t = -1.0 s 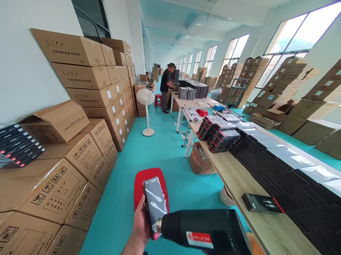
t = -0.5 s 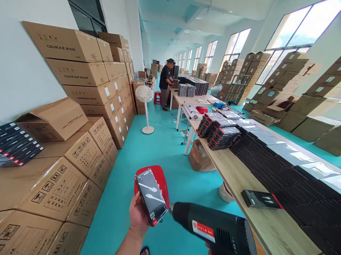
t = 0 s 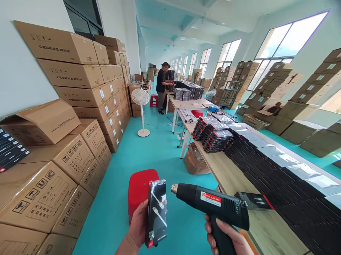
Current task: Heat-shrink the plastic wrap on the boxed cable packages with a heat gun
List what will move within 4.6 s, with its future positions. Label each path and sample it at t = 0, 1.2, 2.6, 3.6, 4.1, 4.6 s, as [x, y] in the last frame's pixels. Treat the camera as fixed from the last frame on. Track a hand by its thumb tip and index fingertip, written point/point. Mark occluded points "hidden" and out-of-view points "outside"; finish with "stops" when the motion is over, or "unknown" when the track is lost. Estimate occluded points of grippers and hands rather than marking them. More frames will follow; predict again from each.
black heat gun: hidden [199, 203] [205, 188] [196, 232] [201, 217] [190, 217]
plastic-wrapped cable box: [157, 212] [156, 215] [157, 221] [146, 205] [141, 197] hidden
left hand: [153, 199]/[161, 200] [153, 200]/[161, 201] [154, 204]/[161, 206] [142, 196]/[149, 190] [134, 191]/[141, 183] unknown

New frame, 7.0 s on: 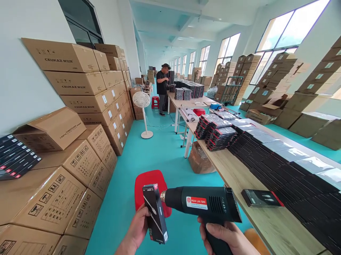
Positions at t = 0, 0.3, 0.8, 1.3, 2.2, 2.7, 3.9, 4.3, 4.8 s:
black heat gun: [204, 203] [198, 191] [193, 244] [194, 236] [196, 223] [192, 201] [197, 229] [192, 208] [177, 226]
plastic-wrapped cable box: [155, 213] [155, 223] [144, 216] [150, 211] [158, 218] [155, 217] [148, 205] [142, 202] [140, 204]
left hand: [153, 213]/[156, 209] [152, 221]/[156, 215] [143, 210]/[144, 210] [147, 196]/[159, 193] [158, 202]/[165, 205] [152, 200]/[160, 203] [140, 195]/[151, 191] [132, 198]/[140, 192] [134, 202]/[141, 196]
right hand: [207, 221]/[200, 221] [199, 208]/[195, 210] outside unknown

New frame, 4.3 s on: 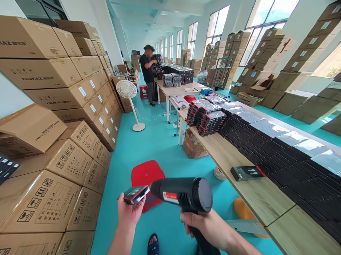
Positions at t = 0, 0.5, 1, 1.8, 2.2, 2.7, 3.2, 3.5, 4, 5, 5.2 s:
black heat gun: [182, 194] [168, 213] [190, 195] [190, 203] [189, 190] [181, 191] [193, 184] [192, 191] [186, 187] [187, 192] [188, 190]
plastic-wrapped cable box: [136, 195] [134, 197] [133, 197] [134, 192] [144, 192] [144, 197] [148, 198] [149, 197] [151, 197] [146, 197] [148, 196]
left hand: [125, 193]/[134, 186] [128, 196]/[134, 189] [129, 194]/[132, 185] [128, 192]/[130, 184] [145, 197]/[143, 189] [146, 201]/[145, 193] [143, 202]/[145, 194] [143, 201]/[147, 193] [141, 201]/[147, 192] stops
right hand: [183, 223]/[185, 229] [174, 234]/[175, 234] [194, 213]/[189, 213] [191, 225]/[190, 231] [194, 207]/[189, 208] [182, 211]/[184, 212] [196, 200]/[194, 201] [195, 209]/[192, 208] [183, 214]/[183, 215] [185, 209]/[186, 213] [185, 212]/[186, 217]

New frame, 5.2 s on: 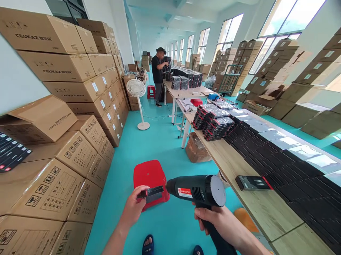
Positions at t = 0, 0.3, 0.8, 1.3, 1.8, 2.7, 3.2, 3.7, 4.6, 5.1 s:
black heat gun: [196, 191] [186, 191] [190, 185] [192, 186] [187, 182] [184, 188] [176, 187] [181, 178] [176, 215] [179, 193]
plastic-wrapped cable box: [151, 193] [150, 195] [149, 193] [145, 192] [142, 205] [142, 213] [143, 213] [146, 212] [139, 205] [135, 197]
left hand: [143, 198]/[148, 190] [142, 198]/[148, 189] [139, 198]/[145, 189] [139, 196]/[145, 190] [138, 198]/[145, 190] [140, 193]/[151, 191] [141, 193]/[151, 193] [144, 193]/[153, 194] [135, 188]/[144, 187] [123, 194]/[130, 189]
right hand: [192, 212]/[192, 217] [183, 216]/[185, 221] [187, 206]/[190, 214] [189, 205]/[187, 206] [184, 202]/[183, 206] [183, 203]/[180, 206] [178, 208]/[176, 209] [175, 195]/[175, 196] [187, 233]/[187, 232] [175, 220]/[174, 221]

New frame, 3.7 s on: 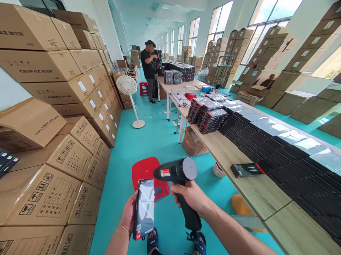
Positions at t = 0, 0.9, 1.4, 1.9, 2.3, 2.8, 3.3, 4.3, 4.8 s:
black heat gun: [176, 172] [173, 208] [175, 187] [165, 193] [181, 192] [175, 201] [176, 192] [173, 215] [179, 213]
plastic-wrapped cable box: [145, 208] [138, 202] [133, 196] [127, 200] [132, 195] [131, 195] [134, 199] [132, 203] [130, 204]
left hand: [141, 191]/[151, 190] [132, 187]/[142, 184] [121, 193]/[128, 188] [123, 194]/[129, 191] [121, 193]/[128, 192] [125, 190]/[132, 183] [132, 193]/[132, 194] [126, 191]/[130, 193] [124, 191]/[132, 191]
right hand: [170, 189]/[171, 190] [184, 224]/[184, 222] [172, 213]/[171, 214] [166, 221]/[166, 223] [182, 213]/[182, 212] [181, 220]/[179, 221] [180, 201]/[179, 202] [177, 238]/[180, 239] [190, 235]/[189, 233]

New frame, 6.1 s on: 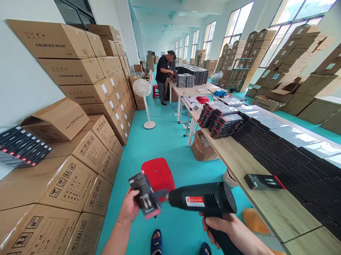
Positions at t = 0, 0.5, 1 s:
black heat gun: [202, 199] [185, 190] [179, 191]
left hand: [141, 191]/[142, 183] [149, 197]/[155, 190] unknown
right hand: [206, 216]/[203, 218] [186, 210]/[186, 209] [184, 211]/[184, 210]

